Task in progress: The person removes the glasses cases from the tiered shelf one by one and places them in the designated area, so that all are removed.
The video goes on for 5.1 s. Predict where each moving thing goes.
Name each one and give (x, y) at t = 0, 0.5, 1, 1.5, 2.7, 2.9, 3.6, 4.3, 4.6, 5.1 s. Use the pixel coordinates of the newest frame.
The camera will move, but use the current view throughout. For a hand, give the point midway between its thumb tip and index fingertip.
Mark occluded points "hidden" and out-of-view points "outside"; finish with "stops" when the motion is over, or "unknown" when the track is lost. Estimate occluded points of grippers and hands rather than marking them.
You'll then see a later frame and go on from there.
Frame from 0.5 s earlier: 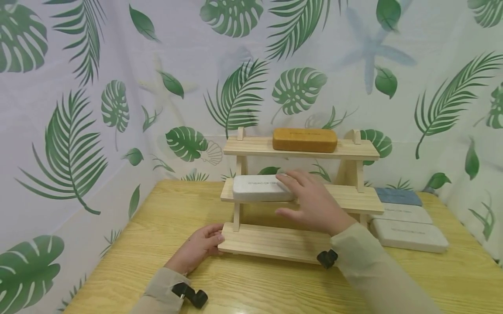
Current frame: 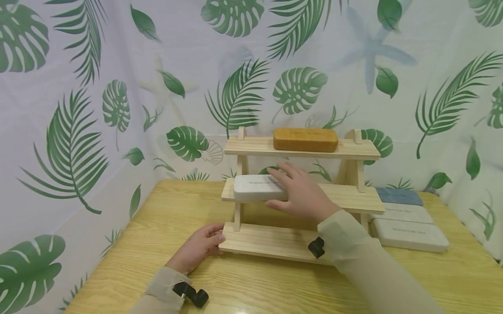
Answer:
white glasses case: (266, 188) (266, 188) (266, 188) (267, 189) (273, 197) (279, 201) (297, 210) (321, 214) (337, 218) (370, 227)
right hand: (273, 184) (262, 182) (260, 185) (261, 186) (269, 194) (273, 197) (289, 206) (311, 211) (326, 214) (354, 221)

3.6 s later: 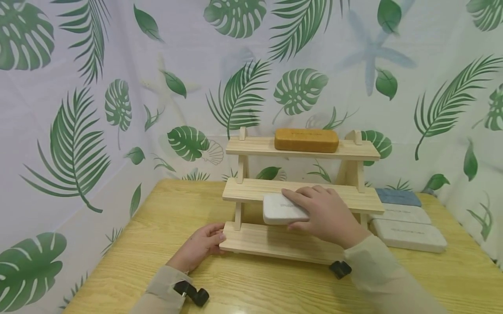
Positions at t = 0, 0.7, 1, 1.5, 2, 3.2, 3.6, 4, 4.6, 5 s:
white glasses case: (297, 209) (321, 214) (338, 217) (371, 226) (403, 234) (418, 253) (421, 254) (419, 252) (416, 255) (416, 255)
right hand: (289, 205) (312, 210) (326, 214) (354, 221) (384, 228) (397, 247) (396, 248) (394, 247) (386, 228) (378, 212)

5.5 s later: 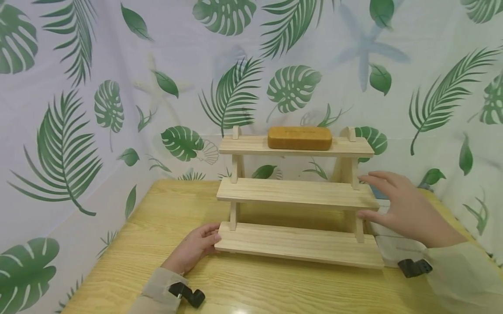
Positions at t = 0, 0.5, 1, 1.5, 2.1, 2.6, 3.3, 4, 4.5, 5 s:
orange-brown glasses case: (299, 138) (299, 138) (299, 138) (299, 138) (300, 138) (300, 140) (303, 143) (306, 146) (310, 149) (317, 151)
right hand: (356, 193) (330, 174) (319, 159) (307, 141) (300, 137) (299, 142) (302, 145) (304, 148) (308, 151) (315, 154)

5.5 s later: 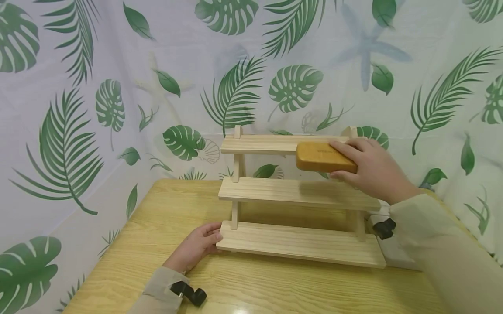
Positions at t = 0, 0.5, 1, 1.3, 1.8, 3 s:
orange-brown glasses case: (333, 157) (351, 170) (377, 195) (394, 212) (417, 241) (427, 281)
right hand: (331, 160) (347, 174) (369, 196) (383, 210) (405, 236) (411, 271)

